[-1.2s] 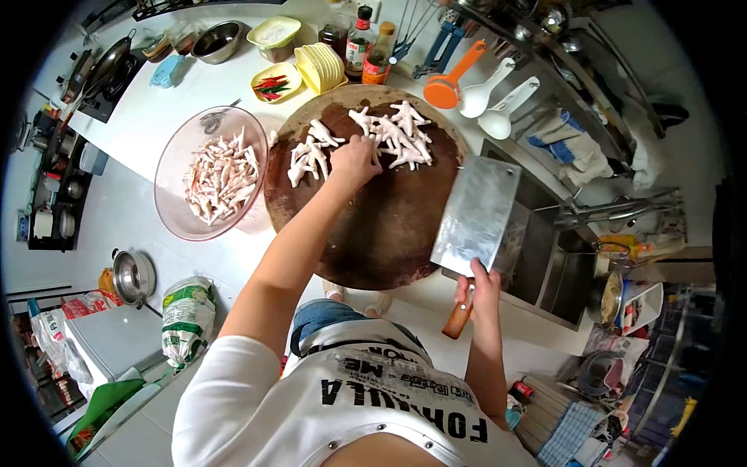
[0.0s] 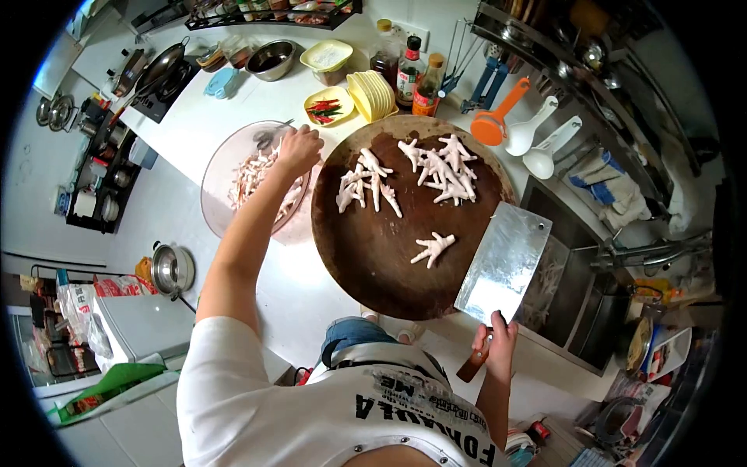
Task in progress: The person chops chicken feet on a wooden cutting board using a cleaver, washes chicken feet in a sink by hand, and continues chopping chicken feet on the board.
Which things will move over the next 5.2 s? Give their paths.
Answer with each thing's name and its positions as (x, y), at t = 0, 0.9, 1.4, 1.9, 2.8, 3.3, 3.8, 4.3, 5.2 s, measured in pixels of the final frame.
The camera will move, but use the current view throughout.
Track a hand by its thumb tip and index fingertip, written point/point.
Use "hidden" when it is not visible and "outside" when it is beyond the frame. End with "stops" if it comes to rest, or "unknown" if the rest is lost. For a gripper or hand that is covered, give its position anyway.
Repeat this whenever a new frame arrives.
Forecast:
steel cleaver with wooden handle: (501, 272) (425, 247) (388, 228) (341, 204) (487, 234) (506, 256) (468, 283) (454, 284) (454, 266)
single raw chicken foot: (433, 249) (433, 249) (433, 249) (433, 249) (433, 249) (434, 249) (437, 274) (436, 277) (443, 273)
bunch of chopped chicken feet pieces: (366, 183) (371, 176) (373, 175) (309, 150) hidden hidden hidden hidden hidden
left hand: (318, 154)/(316, 149) (375, 186)/(367, 152) (394, 213)/(384, 173) (328, 179)/(319, 149) (333, 146)/(339, 140) (429, 237)/(430, 222) (435, 271)/(423, 272) (437, 271)/(427, 272) (441, 264)/(430, 266)
right hand: (498, 310)/(491, 323) (424, 283)/(421, 290) (377, 255)/(376, 261) (334, 246)/(338, 264) (478, 274)/(471, 276) (493, 292)/(485, 304) (476, 332)/(478, 335) (464, 334)/(468, 335) (480, 312)/(483, 314)

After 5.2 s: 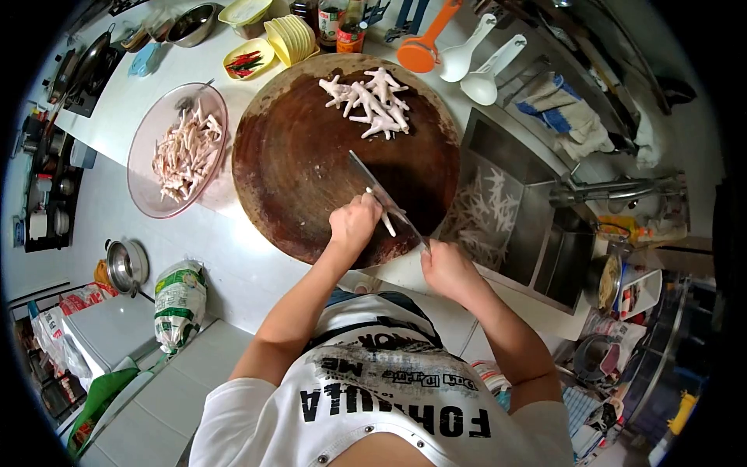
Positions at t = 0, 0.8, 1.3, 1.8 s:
steel cleaver with wooden handle: (389, 203) (373, 162) (379, 184) (381, 216)
single raw chicken foot: (382, 214) (395, 202) (383, 213) (368, 219)
left hand: (377, 203)/(365, 207) (390, 201)/(379, 206) (370, 211)/(361, 212) (361, 218)/(350, 219)
right hand: (425, 252)/(429, 254) (415, 222)/(415, 221) (411, 234)/(415, 238) (406, 273)/(413, 278)

